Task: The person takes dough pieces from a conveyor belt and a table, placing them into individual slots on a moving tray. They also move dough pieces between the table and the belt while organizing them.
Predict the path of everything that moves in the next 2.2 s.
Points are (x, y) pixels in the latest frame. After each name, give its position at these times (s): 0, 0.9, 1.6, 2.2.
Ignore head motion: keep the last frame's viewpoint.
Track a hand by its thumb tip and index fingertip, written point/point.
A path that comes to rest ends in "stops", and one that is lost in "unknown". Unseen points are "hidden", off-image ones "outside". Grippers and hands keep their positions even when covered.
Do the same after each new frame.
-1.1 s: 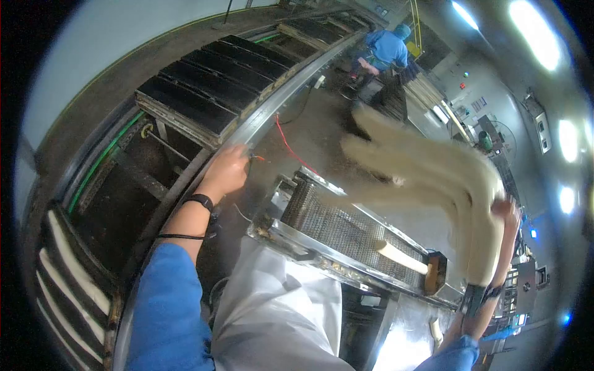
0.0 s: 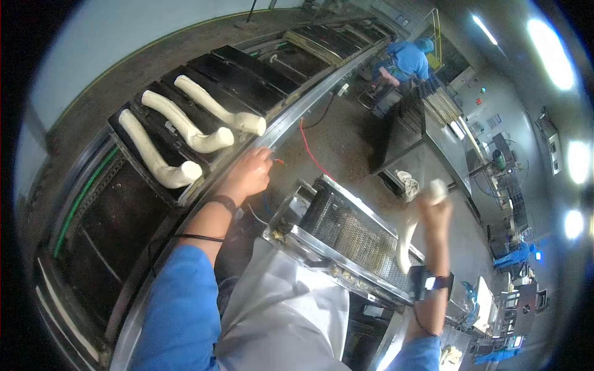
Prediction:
long dough piece: (185, 126) (139, 150) (90, 195) (65, 258)
long dough piece: (217, 109) (217, 109) (217, 109) (75, 233)
long dough piece: (411, 223) (215, 95) stops
long dough piece: hidden (436, 274) (426, 266) (407, 257)
left hand: (265, 172)/(268, 164) (166, 199)/(161, 175) (111, 231)/(99, 203) (115, 250)/(90, 220)
right hand: (422, 195)/(426, 188) (407, 263)/(419, 245) (408, 261)/(413, 251) (387, 252)/(390, 239)

